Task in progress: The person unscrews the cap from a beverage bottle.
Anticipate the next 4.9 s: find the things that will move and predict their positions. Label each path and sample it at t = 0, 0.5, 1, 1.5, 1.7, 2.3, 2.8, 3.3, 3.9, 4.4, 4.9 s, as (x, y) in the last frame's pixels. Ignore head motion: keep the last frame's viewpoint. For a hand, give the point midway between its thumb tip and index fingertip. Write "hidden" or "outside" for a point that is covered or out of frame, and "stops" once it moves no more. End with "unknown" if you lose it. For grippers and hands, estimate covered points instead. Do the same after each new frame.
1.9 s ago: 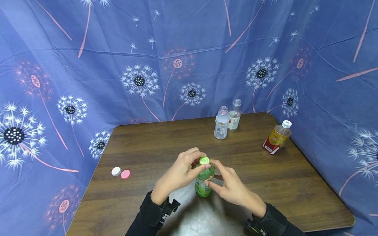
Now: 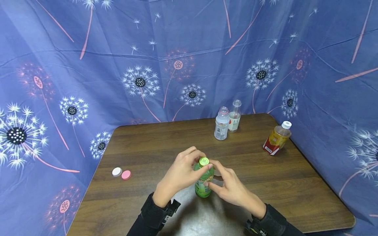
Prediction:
green tea bottle: (204, 180) (204, 180) (203, 179) (204, 180) (203, 180) (214, 170) (235, 157) (265, 149) (294, 153) (299, 151) (297, 152)
green bottle cap: (204, 161) (204, 161) (204, 161) (204, 161) (204, 161) (216, 152) (241, 138) (277, 131) (311, 135) stops
left hand: (210, 166) (206, 167) (208, 167) (209, 166) (208, 166) (197, 165) (187, 165) (174, 165) (157, 164) (148, 171) (143, 173)
right hand: (206, 175) (205, 175) (205, 174) (206, 174) (205, 174) (218, 163) (242, 149) (276, 142) (310, 145) stops

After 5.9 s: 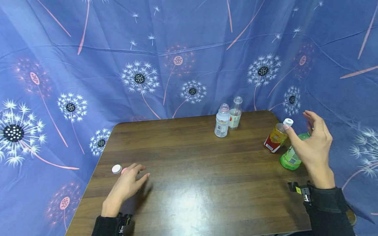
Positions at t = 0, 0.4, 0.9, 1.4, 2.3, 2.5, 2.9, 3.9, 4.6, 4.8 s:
frosted whitish bottle: (222, 121) (222, 121) (222, 121) (222, 122) (221, 123) (219, 124) (214, 130) (202, 155) (192, 175) (192, 175)
left hand: (147, 173) (153, 171) (164, 168) (172, 168) (172, 170) (173, 169) (174, 170) (180, 177) (180, 180) (179, 180)
right hand: (300, 119) (261, 117) (234, 116) (229, 114) (225, 116) (222, 118) (216, 125) (202, 153) (193, 172) (192, 173)

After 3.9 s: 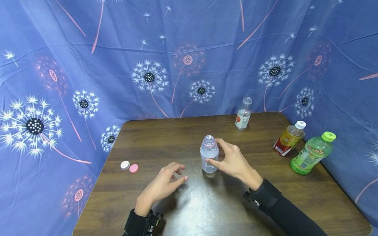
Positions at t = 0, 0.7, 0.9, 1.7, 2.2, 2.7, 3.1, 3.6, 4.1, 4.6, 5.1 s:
frosted whitish bottle: (209, 155) (199, 174) stops
pink bottle cap: (133, 168) (133, 168) (133, 168) hidden hidden hidden hidden (142, 164) (156, 158) (174, 151) (195, 154)
left hand: (187, 175) (187, 179) (185, 179) (152, 166) (140, 168) (136, 173) (132, 176) (142, 166) (158, 161) (178, 150) (198, 157)
right hand: (210, 153) (200, 171) stops

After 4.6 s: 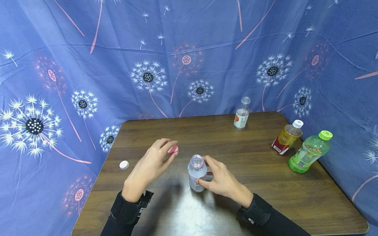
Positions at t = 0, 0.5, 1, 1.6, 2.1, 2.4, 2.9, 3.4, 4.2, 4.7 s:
pink bottle cap: (173, 150) (193, 152) (198, 159) stops
left hand: (177, 149) (196, 155) (201, 163) (201, 163) (205, 159) (203, 161) (201, 163) stops

